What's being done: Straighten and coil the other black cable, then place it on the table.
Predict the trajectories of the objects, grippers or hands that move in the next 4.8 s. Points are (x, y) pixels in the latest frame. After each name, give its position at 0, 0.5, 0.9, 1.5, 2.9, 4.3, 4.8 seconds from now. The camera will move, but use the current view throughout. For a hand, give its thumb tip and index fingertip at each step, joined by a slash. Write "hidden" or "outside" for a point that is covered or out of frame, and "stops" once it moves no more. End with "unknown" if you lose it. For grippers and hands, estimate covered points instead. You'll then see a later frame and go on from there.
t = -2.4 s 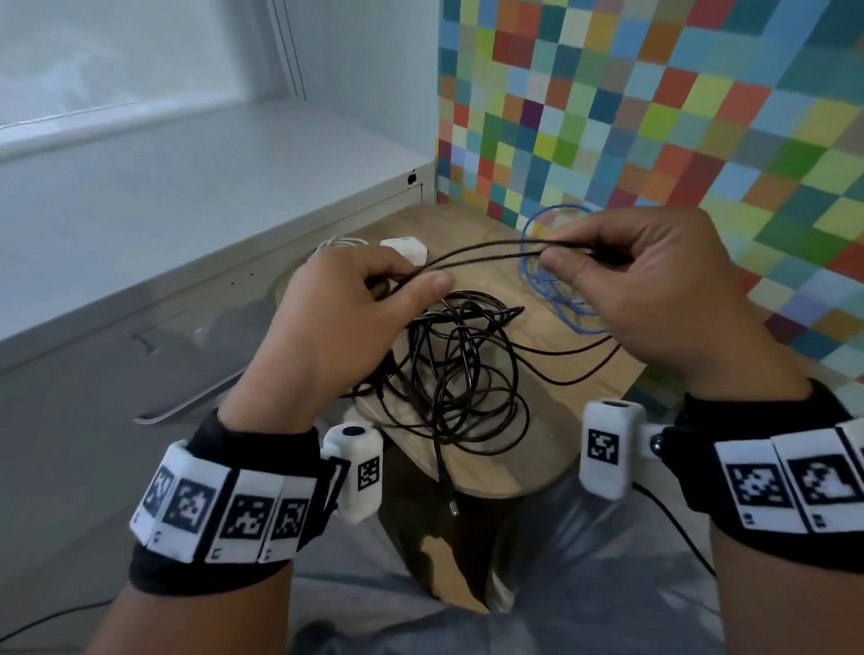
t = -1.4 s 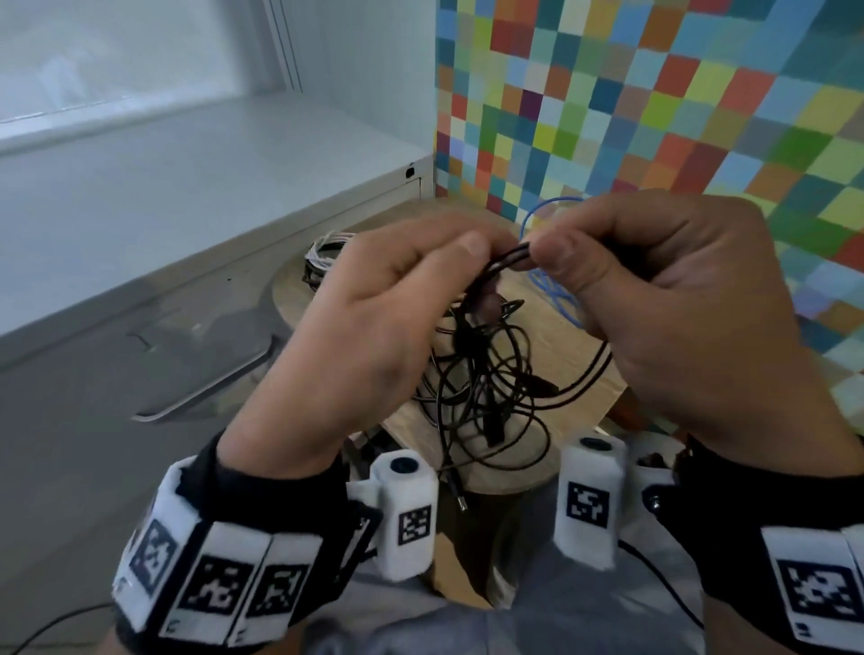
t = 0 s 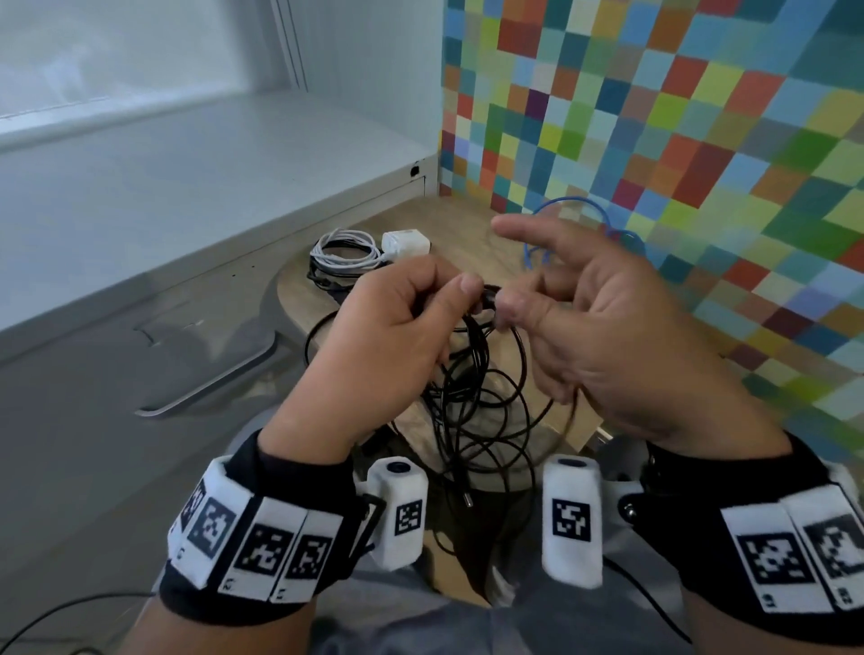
thin black splitter cable with inline switch: (489, 300) (489, 264) (471, 234) (455, 285) (415, 164) (489, 315) (482, 285)
left hand: (473, 277)/(473, 311) (451, 281)/(467, 299) (399, 237)/(422, 275) (358, 254)/(346, 224) (271, 92)/(310, 152) (485, 329)/(530, 298) (462, 295)/(481, 261)
right hand: (507, 284)/(492, 230) (563, 266)/(548, 262) (546, 260)/(539, 247) (546, 257)/(544, 250) (592, 225)/(586, 275) (555, 281)/(571, 169) (522, 282)/(510, 285)

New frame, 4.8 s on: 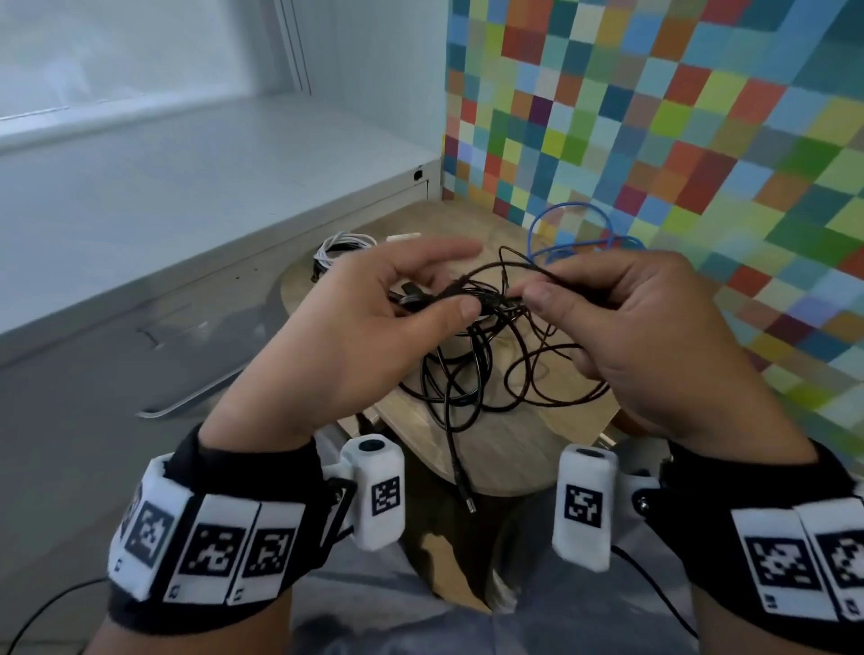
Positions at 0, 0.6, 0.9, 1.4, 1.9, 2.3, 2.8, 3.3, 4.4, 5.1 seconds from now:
thin black splitter cable with inline switch: (489, 290) (461, 218) (441, 230) (426, 257) (487, 234) (528, 281) (471, 269) (429, 258) (476, 251) (418, 252)
left hand: (469, 300)/(487, 266) (371, 239)/(411, 247) (367, 244)/(387, 250) (310, 215)/(329, 209) (457, 269)/(487, 282) (488, 284)/(513, 288) (424, 255)/(413, 313) (352, 228)/(356, 276) (499, 279)/(494, 321) (368, 241)/(364, 287)
right hand: (528, 287)/(516, 291) (587, 288)/(571, 274) (607, 264)/(577, 260) (525, 320)/(508, 323) (484, 336)/(481, 351) (471, 331)/(465, 370) (589, 284)/(573, 280) (610, 278)/(591, 284) (492, 349)/(479, 377) (595, 241)/(591, 228)

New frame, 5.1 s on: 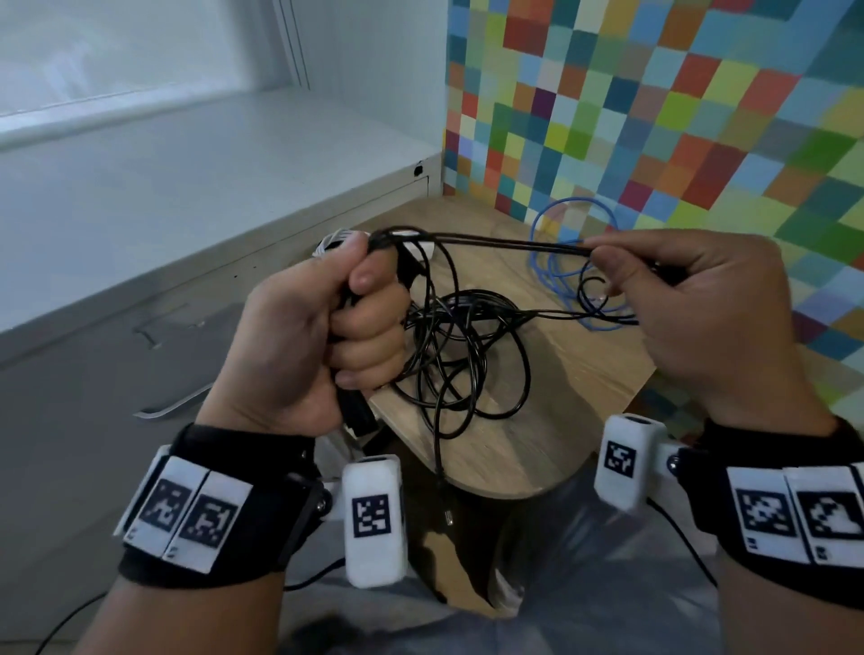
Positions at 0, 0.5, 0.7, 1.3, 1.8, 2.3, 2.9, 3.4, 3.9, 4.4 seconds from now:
thin black splitter cable with inline switch: (419, 250) (450, 234) (455, 244) (497, 318) (461, 239) (474, 246) (482, 281) (497, 331) (475, 310) (454, 306)
left hand: (367, 239)/(363, 287) (476, 256)/(505, 276) (497, 281)/(503, 300) (484, 316)/(465, 396) (386, 223)/(414, 264) (506, 268)/(501, 307) (504, 294)/(478, 351) (484, 290)/(456, 359) (431, 255)/(386, 337) (407, 247)/(360, 322)
right hand: (602, 238)/(598, 225) (476, 339)/(496, 367) (494, 337)/(487, 349) (533, 311)/(540, 294) (557, 294)/(552, 297) (501, 364)/(497, 379) (484, 383)/(465, 372) (560, 360)/(519, 308) (573, 299)/(542, 271) (576, 285)/(577, 279)

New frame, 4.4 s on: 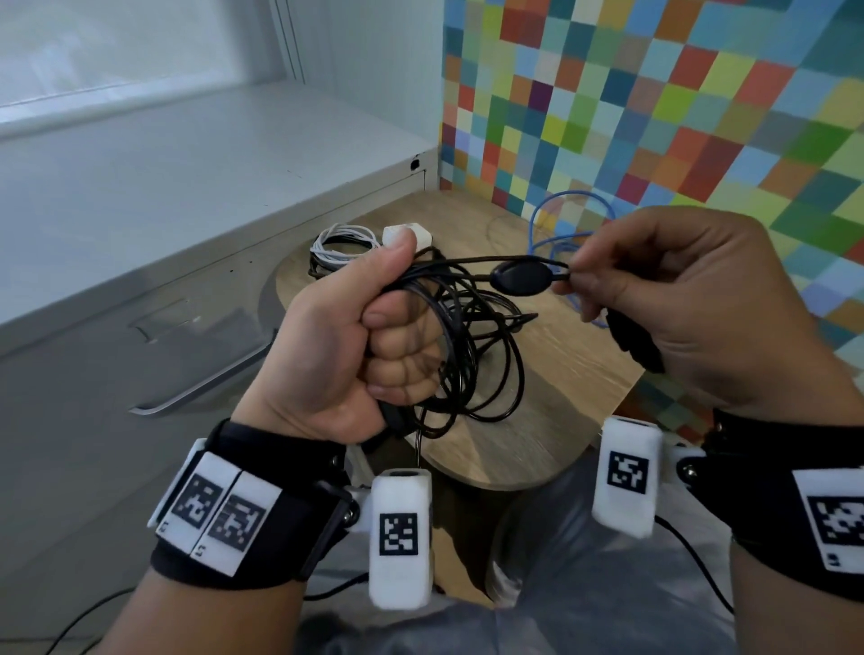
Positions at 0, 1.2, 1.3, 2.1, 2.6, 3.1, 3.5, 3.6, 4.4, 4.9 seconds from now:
thin black splitter cable with inline switch: (452, 297) (498, 278) (496, 278) (497, 288) (477, 276) (455, 274) (500, 278) (496, 281) (511, 288) (506, 295)
left hand: (406, 238)/(359, 314) (469, 224)/(479, 329) (461, 224)/(479, 324) (443, 252)/(484, 295) (401, 236)/(415, 278) (382, 219)/(389, 267) (418, 217)/(433, 267) (424, 214)/(448, 269) (446, 227)/(459, 288) (430, 238)/(439, 294)
right hand: (574, 276)/(576, 270) (482, 317)/(455, 301) (483, 322)/(470, 314) (470, 319)/(542, 244) (564, 276)/(540, 262) (614, 298)/(594, 308) (596, 245)/(507, 256) (518, 280)/(473, 271) (501, 319)/(502, 299) (481, 330)/(489, 307)

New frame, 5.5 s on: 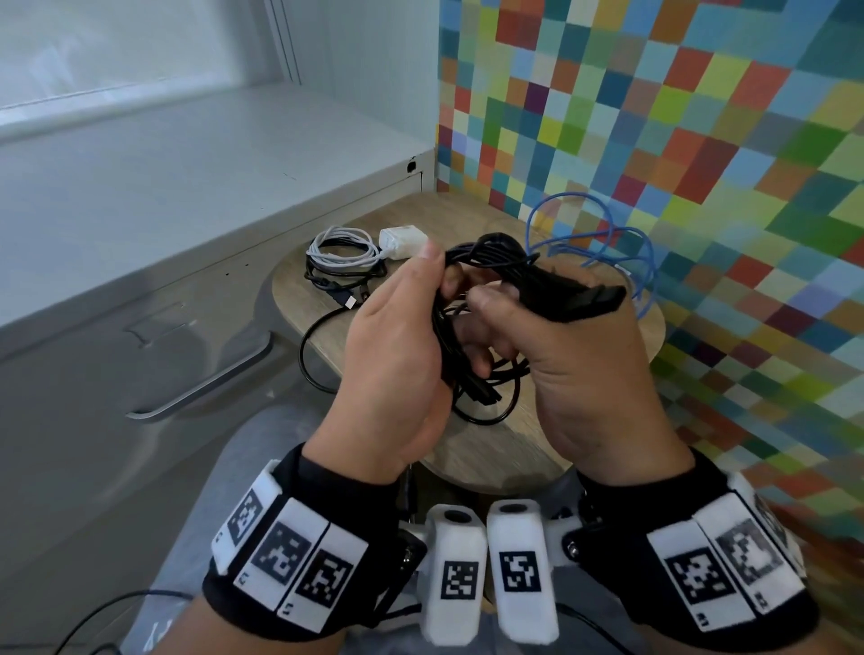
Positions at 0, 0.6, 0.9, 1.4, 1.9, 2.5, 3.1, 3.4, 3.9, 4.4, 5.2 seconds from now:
thin black splitter cable with inline switch: (506, 277) (501, 272) (484, 279) (431, 255) (438, 258) (484, 274) (475, 220) (443, 178) (435, 190) (450, 211) (450, 210)
white charger with coiled cable: (365, 247) (365, 247) (365, 247) (365, 247) (365, 247) (365, 247) (365, 247) (365, 247) (365, 247) (380, 175) outside
left hand: (432, 246)/(460, 298) (415, 234)/(466, 280) (382, 232)/(422, 271) (324, 213)/(377, 244) (350, 210)/(406, 239) (402, 218)/(447, 267) (403, 217)/(410, 209) (399, 184)/(401, 185) (410, 190)/(410, 203) (425, 236)/(417, 229) (423, 114)/(411, 47)
right hand: (481, 289)/(476, 295) (543, 255)/(507, 280) (588, 238)/(577, 260) (523, 307)/(534, 298) (536, 271)/(553, 266) (517, 286)/(512, 247) (512, 215)/(500, 196) (478, 169)/(471, 166) (460, 198)/(451, 192) (478, 199)/(468, 186) (469, 190)/(464, 142)

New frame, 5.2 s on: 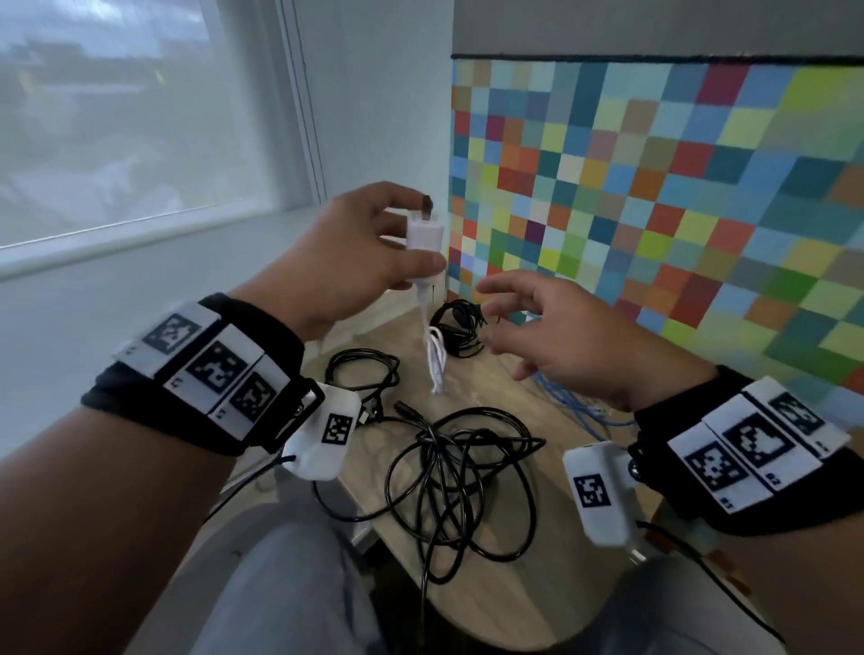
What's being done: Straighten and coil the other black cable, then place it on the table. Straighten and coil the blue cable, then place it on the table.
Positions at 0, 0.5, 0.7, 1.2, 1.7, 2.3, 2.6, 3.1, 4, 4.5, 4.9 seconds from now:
white charger with coiled cable: (428, 284) (472, 363) (442, 346) (382, 336) (382, 351) (390, 375) stops
blue network cable: (578, 405) (578, 405) (578, 405) (578, 405) (578, 405) (578, 405) (558, 405) (515, 415) (492, 431) (492, 516) (496, 524)
left hand: (437, 268)/(428, 215) (515, 317)/(483, 274) (484, 283)/(447, 266) (374, 312)/(350, 330) (360, 326)/(337, 346) (460, 361)/(467, 359) (462, 385)/(473, 380) (509, 422)/(518, 419) (484, 452)/(504, 425) (470, 440)/(500, 408) (330, 355)/(346, 398)
right hand: (479, 330)/(474, 285) (454, 419)/(454, 362) (460, 371)/(451, 368) (409, 350)/(403, 337) (451, 313)/(445, 302) (573, 402)/(578, 359) (575, 445)/(568, 439) (511, 396)/(506, 396) (513, 426)/(541, 358) (520, 425)/(507, 402) (582, 410)/(582, 393)

